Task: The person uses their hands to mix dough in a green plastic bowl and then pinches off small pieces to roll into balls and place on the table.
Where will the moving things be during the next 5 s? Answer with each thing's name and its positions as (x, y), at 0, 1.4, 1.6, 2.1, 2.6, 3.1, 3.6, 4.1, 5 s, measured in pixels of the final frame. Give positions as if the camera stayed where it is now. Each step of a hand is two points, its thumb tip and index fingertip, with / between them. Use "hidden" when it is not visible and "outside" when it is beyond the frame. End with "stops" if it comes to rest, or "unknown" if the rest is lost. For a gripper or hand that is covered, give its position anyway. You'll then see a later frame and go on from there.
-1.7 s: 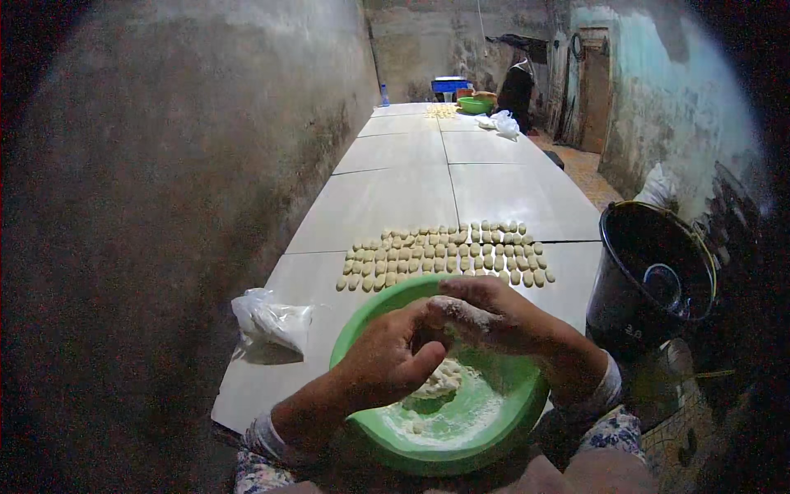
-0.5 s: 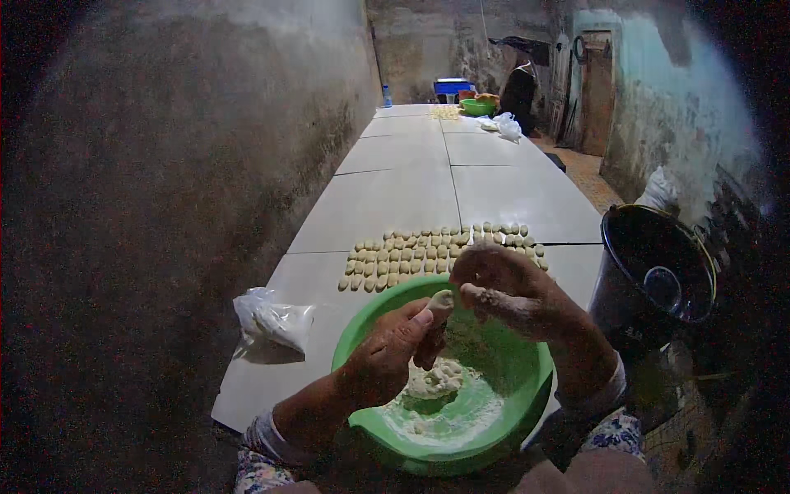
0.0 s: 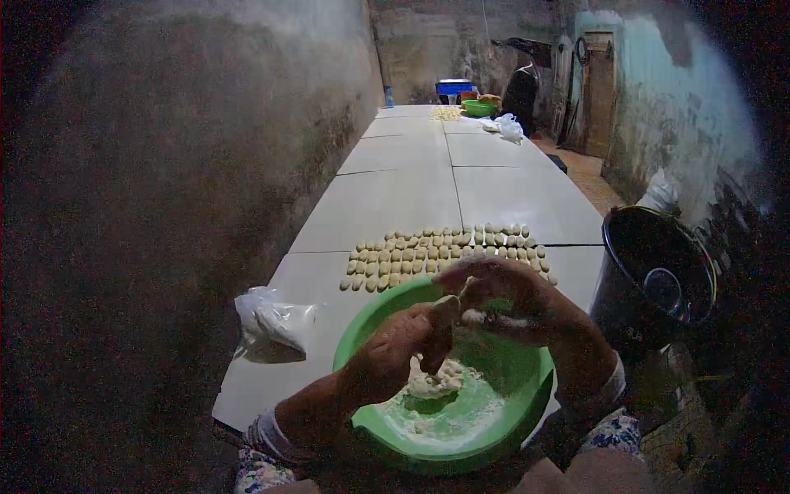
small oval dough piece: (446, 308) (452, 306) (448, 303) (440, 296) (443, 295) (432, 301) (429, 299) (437, 297) (529, 226)
left hand: (437, 305)/(451, 337) (432, 300)/(451, 320) (434, 310)/(448, 318) (440, 303)/(457, 289) (444, 299)/(457, 297) (433, 295)/(456, 314) (432, 306)/(445, 320) (437, 302)/(442, 300) (393, 310)/(391, 291)
right hand: (461, 312)/(450, 288) (445, 317)/(420, 283) (450, 316)/(420, 286) (453, 290)/(440, 284) (451, 295)/(447, 292) (458, 304)/(433, 288) (455, 301)/(431, 285) (457, 297)/(451, 286) (533, 220)/(531, 215)

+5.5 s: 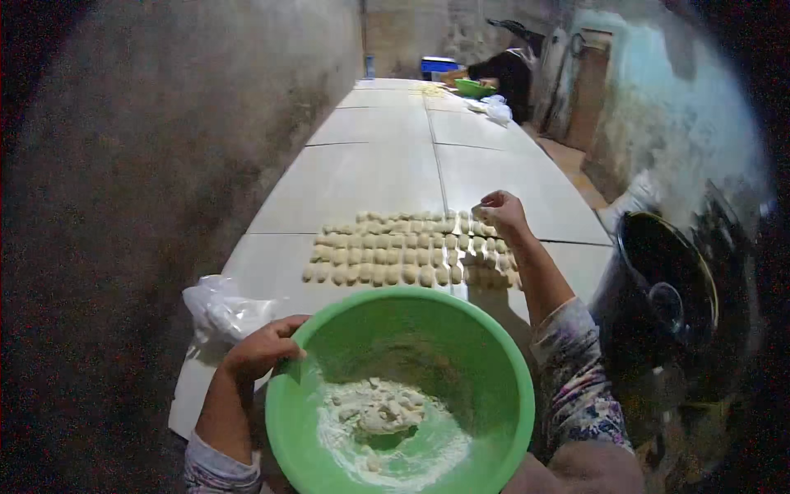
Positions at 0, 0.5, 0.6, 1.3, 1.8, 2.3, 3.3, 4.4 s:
green plastic bowl: (400, 398) (406, 400) (402, 404) (418, 403) stops
large floury dough lump: (386, 411) (386, 411) (386, 411) (386, 411) (386, 411) (386, 411) (383, 392) (427, 431)
small oval dough piece: (480, 211) (380, 236) (388, 231) (358, 224) (335, 216) (343, 218) (318, 236) (318, 236)
left hand: (300, 350)/(318, 322) (327, 338)/(343, 318) (321, 330)/(333, 307) (354, 223)/(349, 220) (346, 216)/(339, 207) (343, 213)/(336, 213) (390, 340)/(388, 330) (411, 448)/(425, 426)
right hand: (473, 206)/(479, 197) (389, 227)/(388, 221) (398, 221)/(396, 216) (399, 228)/(395, 224) (398, 231)/(395, 231) (398, 231)/(396, 230) (401, 397)/(383, 383) (448, 445)/(433, 434)

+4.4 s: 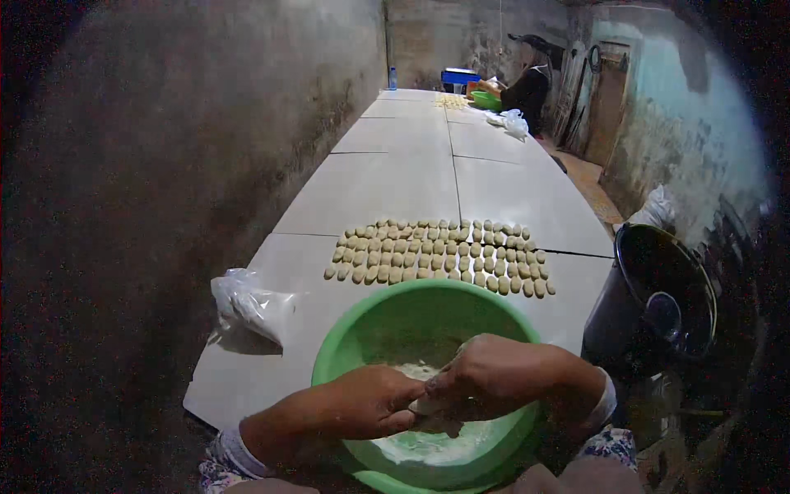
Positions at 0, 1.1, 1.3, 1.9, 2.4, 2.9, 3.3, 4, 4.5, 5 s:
large floury dough lump: (431, 398) (426, 420) stops
small oval dough piece: hidden (410, 353) (413, 374) (426, 379) (413, 378) (411, 363) (400, 363) (393, 344) (407, 352) (414, 380)
left hand: (416, 415)/(430, 397) (407, 371)/(410, 373) (413, 388)/(418, 389) (418, 380)/(411, 390) (415, 401)/(417, 392) (408, 353)/(418, 363) (404, 360)/(422, 352) (401, 347)/(413, 341) (407, 352)/(429, 345) (413, 397)/(436, 376)
right hand: (449, 410)/(436, 401) (445, 380)/(438, 340) (431, 381)/(428, 371) (452, 381)/(458, 369) (437, 399)/(419, 387) (458, 376)/(448, 370) (455, 391)/(434, 374) (455, 361)/(455, 354) (431, 390)/(412, 366) (439, 397)/(416, 385)

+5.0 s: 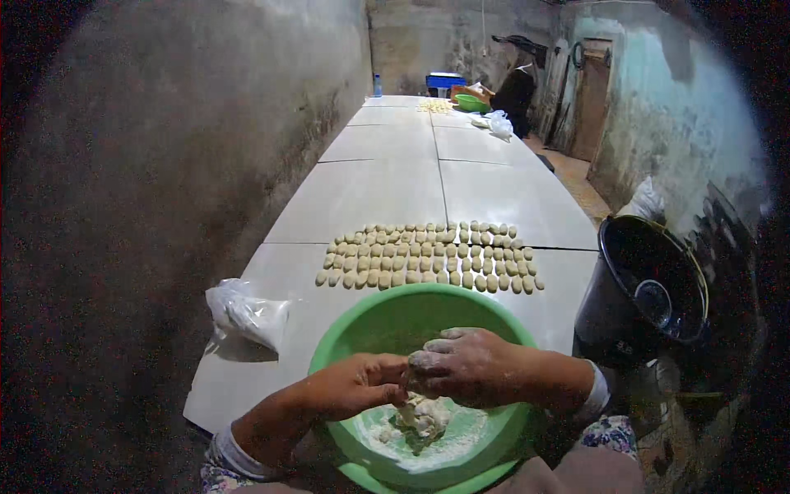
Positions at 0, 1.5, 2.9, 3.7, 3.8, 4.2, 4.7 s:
small oval dough piece: (407, 374) (396, 384) (411, 364) (411, 360) (413, 363) (403, 358) (417, 377)
left hand: (407, 390)/(428, 370) (404, 396)/(412, 387) (410, 381)/(432, 360) (402, 367)/(419, 366) (406, 379)/(425, 365) (400, 369)/(414, 361) (412, 387)/(418, 385)
right hand: (432, 389)/(409, 378) (425, 392)/(406, 388) (432, 379)/(414, 364) (429, 378)/(402, 354) (433, 379)/(405, 357) (425, 376)/(406, 351) (435, 388)/(401, 369)

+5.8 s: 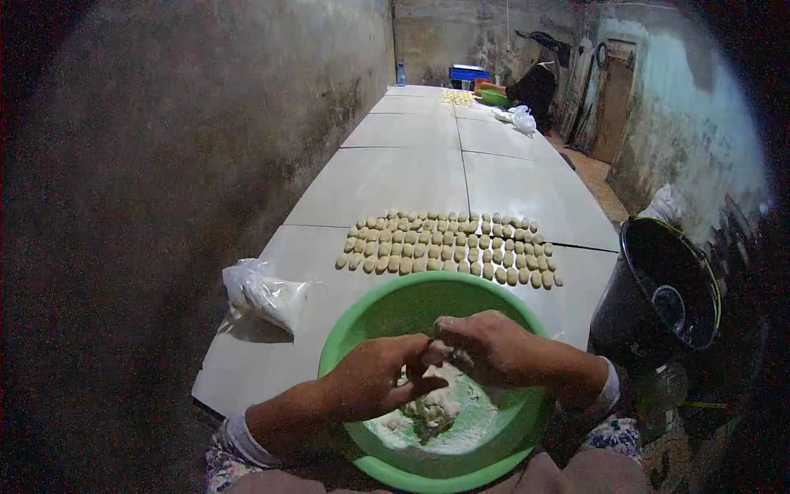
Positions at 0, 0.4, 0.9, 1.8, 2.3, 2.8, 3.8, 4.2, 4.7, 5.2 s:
small oval dough piece: (436, 351) (431, 348) (424, 359) (430, 356) (433, 350) (424, 341) (428, 357) (429, 343) (435, 347) (428, 328)
left hand: (439, 372)/(430, 360) (427, 356)/(425, 368) (423, 362)/(430, 379) (425, 370)/(427, 377) (426, 356)/(426, 366) (422, 347)/(422, 364) (424, 355)/(425, 363) (423, 354)/(416, 357) (424, 353)/(424, 367) (416, 334)/(409, 358)
right hand: (435, 352)/(437, 336) (442, 345)/(436, 332) (437, 364)/(430, 356) (435, 357)/(434, 350) (436, 354)/(438, 346) (436, 354)/(429, 319) (428, 359)/(436, 347) (439, 326)/(437, 327) (437, 350)/(433, 338) (441, 315)/(445, 325)

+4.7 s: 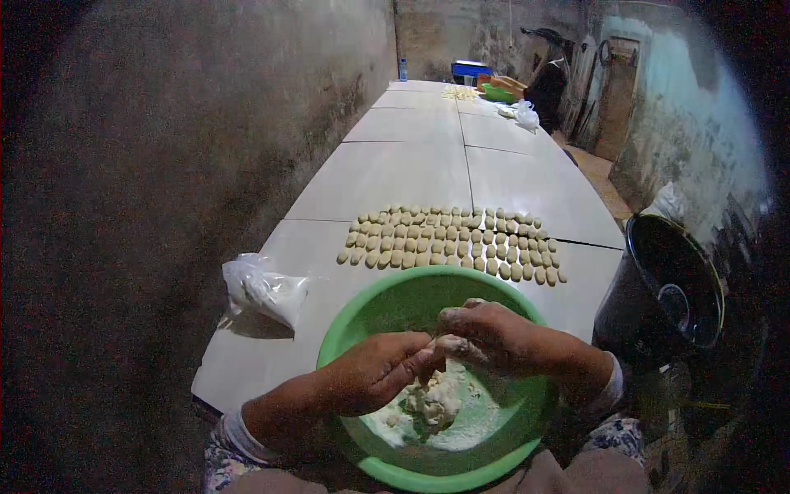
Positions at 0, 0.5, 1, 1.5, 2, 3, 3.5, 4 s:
small oval dough piece: (442, 343) (435, 324) (427, 330) (435, 335) (434, 339) (431, 341) (425, 345) (431, 347)
left hand: (431, 350)/(431, 363) (424, 330)/(415, 354) (432, 345)/(431, 342) (435, 355)/(433, 349) (435, 350)/(428, 360) (425, 350)/(421, 367) (424, 351)/(424, 371) (427, 350)/(426, 355)
right hand: (444, 346)/(440, 334) (449, 311)/(453, 321) (445, 334)/(447, 331) (442, 336)/(440, 340) (446, 340)/(441, 334) (445, 340)/(441, 320) (441, 367)/(431, 353) (433, 356)/(433, 333)

